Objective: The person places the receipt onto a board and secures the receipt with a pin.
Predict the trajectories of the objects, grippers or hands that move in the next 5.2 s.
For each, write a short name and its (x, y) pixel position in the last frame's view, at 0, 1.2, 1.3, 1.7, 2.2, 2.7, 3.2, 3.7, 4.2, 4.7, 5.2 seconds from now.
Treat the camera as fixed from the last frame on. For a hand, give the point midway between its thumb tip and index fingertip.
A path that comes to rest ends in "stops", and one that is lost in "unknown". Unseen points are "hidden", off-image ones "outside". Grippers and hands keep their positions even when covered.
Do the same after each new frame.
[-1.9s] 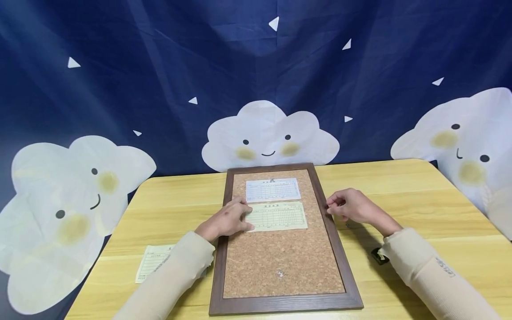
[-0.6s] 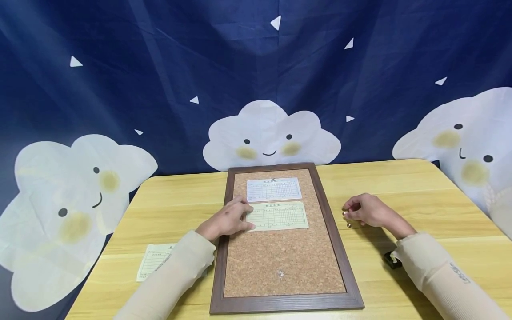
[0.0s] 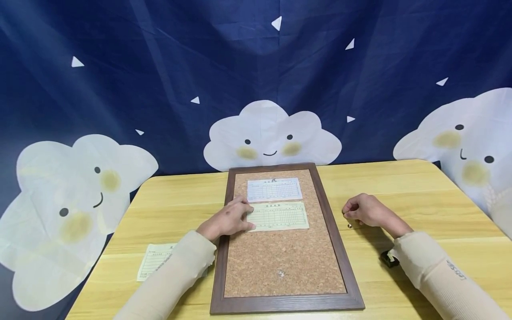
small metal push pin: (345, 213) (339, 209) (339, 209) (335, 208) (333, 206) (330, 205) (325, 205) (322, 206) (317, 205) (314, 203) (310, 201)
right hand: (345, 218) (341, 213) (340, 213) (336, 211) (333, 207) (329, 205) (326, 206) (322, 208) (318, 207) (315, 205) (311, 202)

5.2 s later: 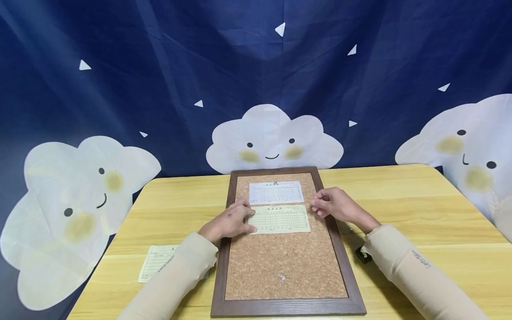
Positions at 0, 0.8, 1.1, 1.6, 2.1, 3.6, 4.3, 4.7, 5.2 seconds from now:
small metal push pin: (311, 204) (306, 204) (302, 202) (296, 202) (289, 202) (277, 204) stops
right hand: (312, 205) (307, 203) (303, 201) (296, 200) (290, 201) (276, 201) (278, 206) stops

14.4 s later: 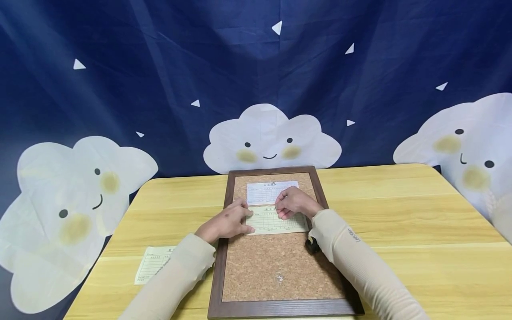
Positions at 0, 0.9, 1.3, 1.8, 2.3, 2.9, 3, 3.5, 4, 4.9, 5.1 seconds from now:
left hand: (252, 223) (252, 223) (252, 223) (252, 223) (252, 223) (251, 222) (251, 222) (249, 222) (245, 221) (240, 220) (239, 221)
right hand: (275, 209) (275, 208) (275, 209) (275, 209) (276, 209) (274, 210) (274, 210) (276, 208) (276, 212) (282, 214) (285, 213)

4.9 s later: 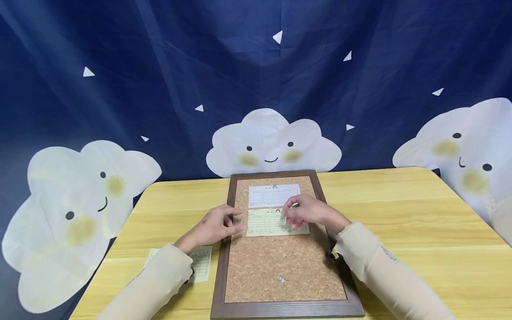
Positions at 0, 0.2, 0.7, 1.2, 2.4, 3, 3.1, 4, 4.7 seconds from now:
pale yellow receipt: (196, 265) (196, 265) (196, 265) (196, 265) (196, 265) (196, 265) (196, 265) (196, 265) (178, 261)
left hand: (242, 221) (241, 223) (231, 232) (225, 236) (208, 245) (196, 248) (194, 249) (185, 256) (184, 256)
right hand: (283, 216) (286, 215) (293, 218) (303, 221) (329, 238) (334, 244) stops

